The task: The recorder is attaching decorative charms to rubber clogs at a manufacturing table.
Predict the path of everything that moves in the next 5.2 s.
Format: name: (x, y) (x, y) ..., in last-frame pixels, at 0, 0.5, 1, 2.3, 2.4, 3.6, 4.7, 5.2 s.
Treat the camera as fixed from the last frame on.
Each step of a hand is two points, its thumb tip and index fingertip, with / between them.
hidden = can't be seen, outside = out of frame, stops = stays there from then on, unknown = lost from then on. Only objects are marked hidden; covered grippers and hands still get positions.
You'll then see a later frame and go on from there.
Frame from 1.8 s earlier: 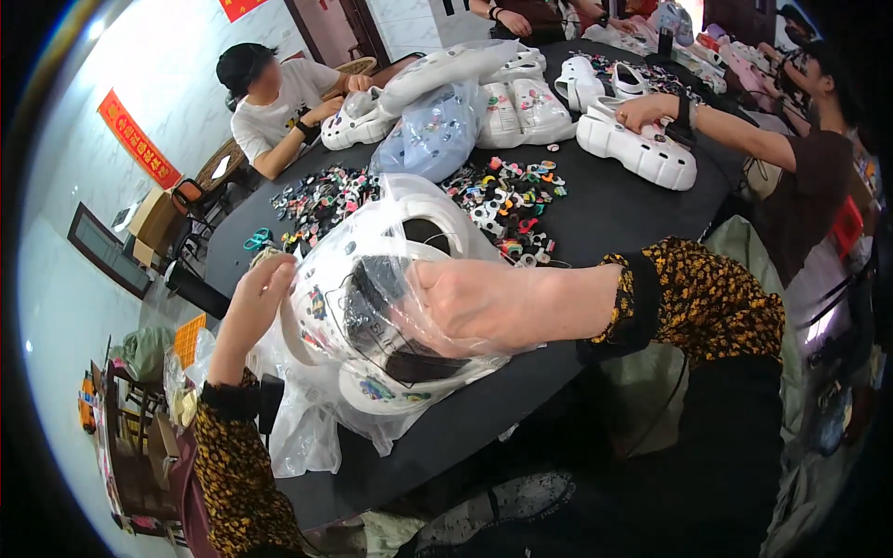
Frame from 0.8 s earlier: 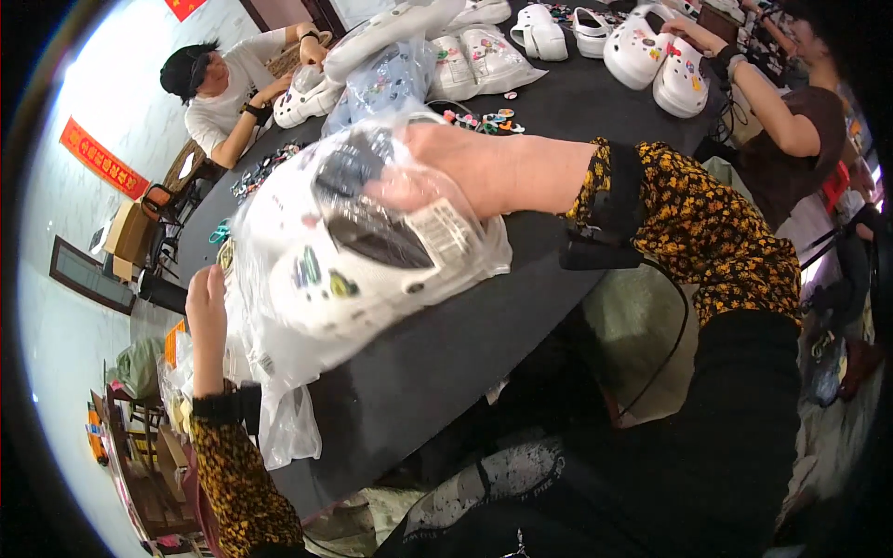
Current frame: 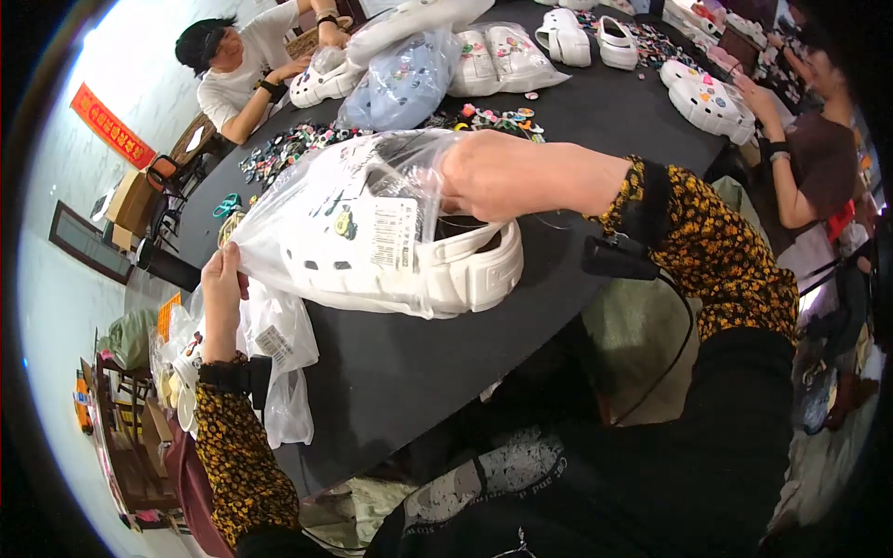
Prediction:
white clog with blue flower charm: (391, 258) (423, 292) (412, 327) (423, 242) (426, 246) (453, 193) (466, 187) (466, 187)
white clog with pink flamingo charm: (366, 170) (375, 193) (370, 214) (385, 139) (389, 142) (440, 109) (456, 119) (456, 119)
clear plastic shoe bag: (346, 223) (362, 242) (336, 268) (320, 244) (315, 249) (257, 249) (287, 254) (272, 169)
white clog with panda charm: (186, 377) (186, 377) (186, 377) (186, 377) (186, 377) (186, 377) (186, 377) (214, 363)
left hand: (228, 241)/(240, 265) (228, 236)/(261, 241) (195, 231)/(213, 243) (257, 281)/(267, 275) (254, 286)/(256, 276) (191, 289)/(197, 288) (234, 342)/(216, 304) (204, 366)/(201, 375)
right hand: (463, 193)/(458, 190) (473, 221)/(445, 207) (474, 254)/(441, 237) (486, 194)/(457, 162) (488, 199)/(457, 167) (494, 135)/(485, 128) (291, 248)/(258, 231) (233, 157)/(261, 152)

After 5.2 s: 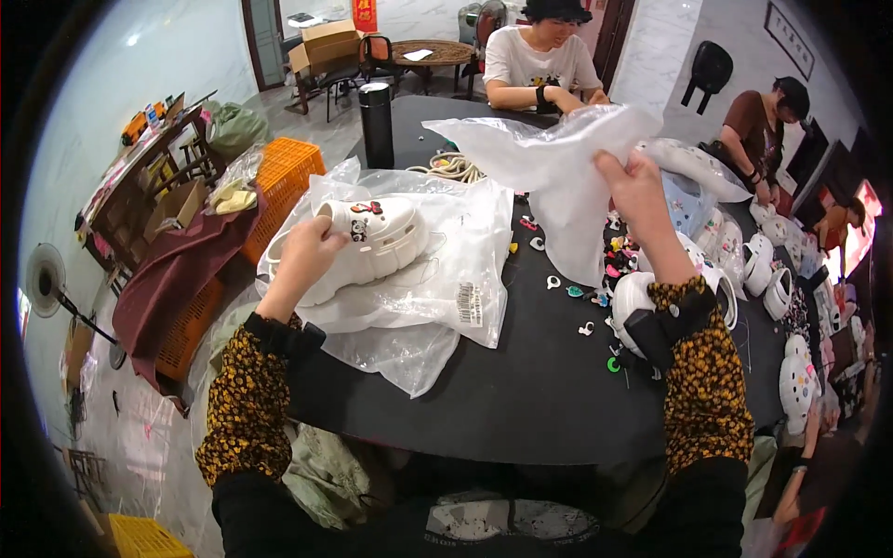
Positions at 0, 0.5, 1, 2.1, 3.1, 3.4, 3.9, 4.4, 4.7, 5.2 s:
white clog with blue flower charm: (635, 307) (635, 307) (635, 307) (635, 307) (656, 319) (600, 304) (537, 280) (567, 290) (567, 290) (550, 277)
white clog with pink flamingo charm: (706, 276) (706, 276) (706, 276) (706, 276) (680, 275) (662, 287) (622, 321) (576, 349) stops
clear plastic shoe bag: (561, 174) (442, 128) (392, 248) (480, 257) stops
white clog with panda charm: (356, 244) (219, 200) (255, 180) (378, 235) stops
left hand: (343, 236)/(328, 238) (186, 205)/(194, 200) (216, 194)/(219, 183) (661, 404)/(684, 370) (618, 365)/(637, 343) (538, 348)/(551, 342) (438, 303)/(456, 300) (481, 290)/(510, 274) (526, 353)/(529, 319) (516, 341)/(529, 327)
right hand: (591, 153)/(598, 169) (436, 117)/(437, 116) (321, 316)/(318, 291) (730, 301)/(730, 292) (718, 324)/(712, 306) (698, 353)/(694, 328) (623, 421)/(623, 390) (623, 431)/(607, 414) (697, 286)/(680, 276) (672, 272)/(659, 266)

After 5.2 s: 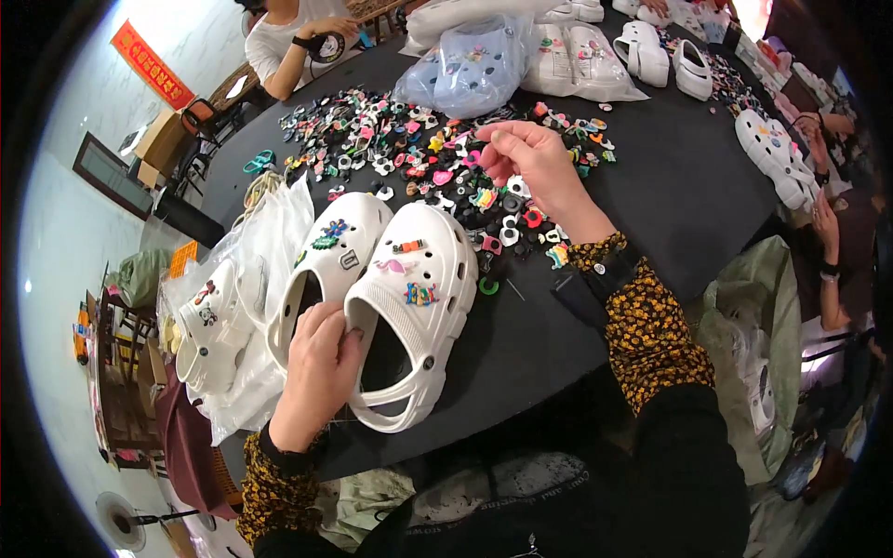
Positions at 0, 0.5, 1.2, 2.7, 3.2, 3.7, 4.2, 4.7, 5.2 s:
white clog with blue flower charm: (328, 262) (332, 190) stops
white clog with pink flamingo charm: (409, 307) (353, 276) (360, 266) (362, 256) stops
pink letter B charm: (491, 244) (491, 244) (489, 243) (421, 235) (419, 243) (418, 235) (382, 260) stops
left hand: (350, 338)/(349, 318) (287, 259)/(298, 234) (329, 247)/(325, 260) (340, 242)/(349, 230) (343, 244)/(340, 266) (345, 244)/(355, 234) stops
right hand: (496, 133)/(479, 137) (497, 150)/(486, 145) (494, 239)/(500, 231) (437, 224)/(428, 211) (436, 242)/(418, 234) (437, 240)/(423, 231) (403, 266)/(389, 261) (414, 269)/(391, 264) (413, 290)/(401, 267)

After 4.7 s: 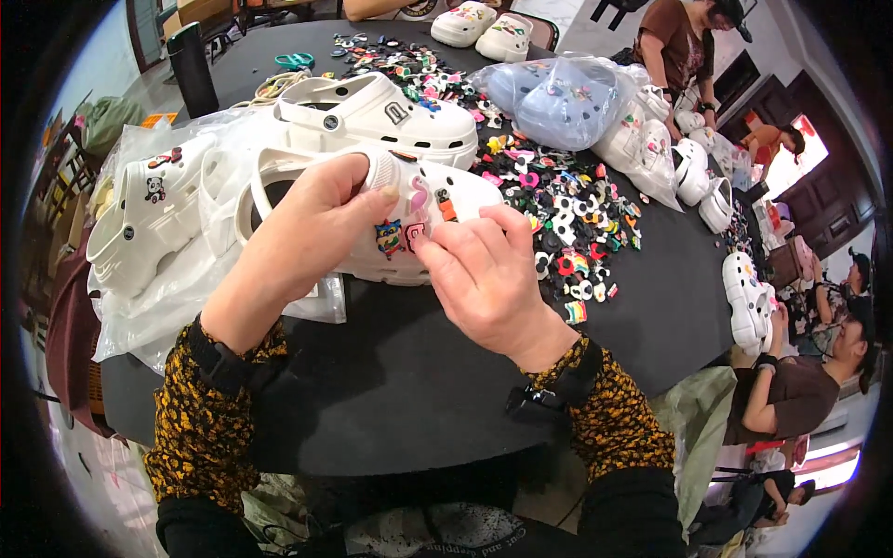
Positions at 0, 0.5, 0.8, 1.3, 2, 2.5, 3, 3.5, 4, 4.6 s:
white clog with blue flower charm: (380, 121) (380, 121) (380, 121) (380, 121) (383, 132) (379, 145) (380, 155) stops
white clog with pink flamingo charm: (386, 216) (383, 216) (381, 219) (368, 239) (355, 274) (355, 274) (350, 277) (356, 279) stops
pink letter B charm: (416, 237) (408, 235) (401, 238) (382, 256) (350, 286) (350, 286) (348, 297) stops
left hand: (388, 199)/(395, 194) (388, 196)/(394, 189) (389, 201)/(391, 202) (363, 199)/(333, 209) (354, 99)/(345, 94) (363, 155)/(344, 172) (338, 161)/(338, 176) stops
right hand: (441, 263)/(427, 245) (431, 286)/(429, 253) (423, 294)/(423, 265) (489, 234)/(471, 216) (540, 200)/(532, 182) (541, 203)/(534, 193) (536, 188)/(535, 172) (547, 179)/(538, 164) (550, 180)/(543, 163) (561, 169)/(551, 155)

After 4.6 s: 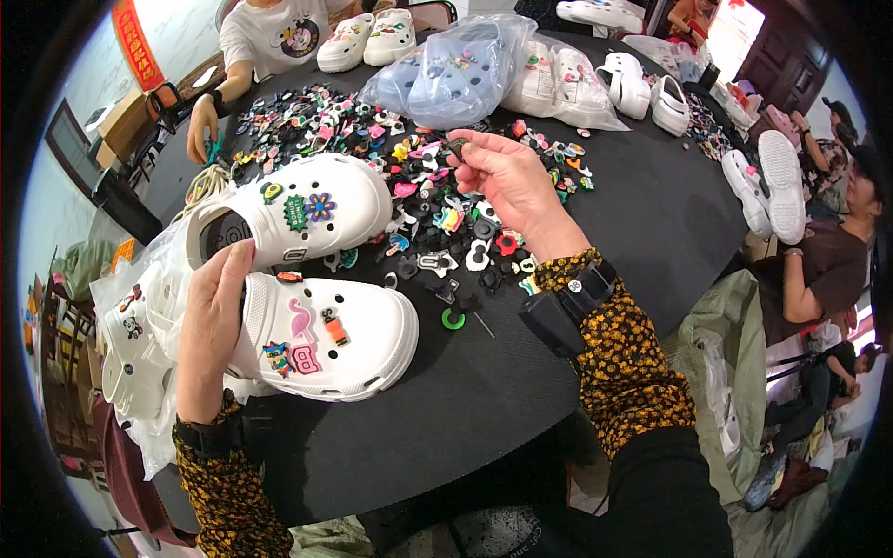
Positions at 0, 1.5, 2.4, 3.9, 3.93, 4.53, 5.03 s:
white clog with blue flower charm: (293, 216) (289, 218) (291, 217) (291, 221) (291, 219) (286, 218) (275, 224)
pink letter B charm: (304, 359) (306, 359) (304, 357) (303, 357) (303, 357) (309, 353) (326, 348)
small yellow and black charm: hidden hidden hidden hidden hidden (437, 228) (328, 181)
right hand: (463, 147)/(450, 138) (439, 200)/(423, 185) (450, 213)/(444, 210) (462, 239)/(461, 231) (463, 244)/(463, 234) (438, 215)/(435, 210) (329, 175)/(326, 165)

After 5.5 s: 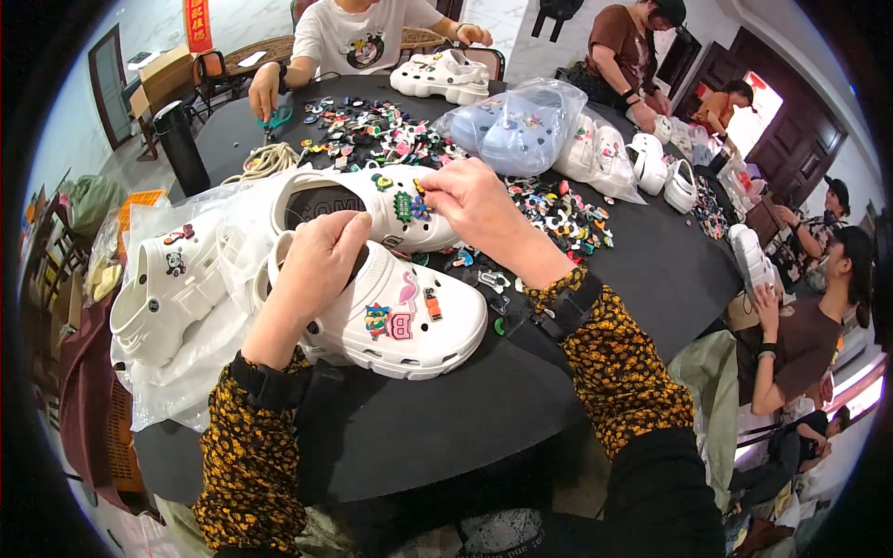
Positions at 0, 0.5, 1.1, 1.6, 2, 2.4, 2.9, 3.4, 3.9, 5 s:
pink letter B charm: (399, 326) (402, 327) (400, 327) (400, 326) (402, 327) (403, 326) (402, 331) (390, 331) (377, 329) (364, 333)
left hand: (365, 217)/(358, 233) (366, 218)/(364, 229) (363, 222)/(364, 229) (363, 220)/(364, 239) (366, 234)/(365, 234) (366, 232)/(362, 234) (364, 220)/(360, 232) (356, 221)/(354, 235) (351, 219)/(350, 232) (340, 216)/(338, 222)
right hand: (431, 194)/(426, 189) (436, 191)/(433, 188) (432, 196)/(424, 190) (443, 216)/(421, 206) (428, 215)/(423, 212) (425, 215)/(424, 214) (434, 191)/(426, 180) (497, 162)/(496, 153) (499, 241)/(490, 236) (499, 267)/(487, 265)

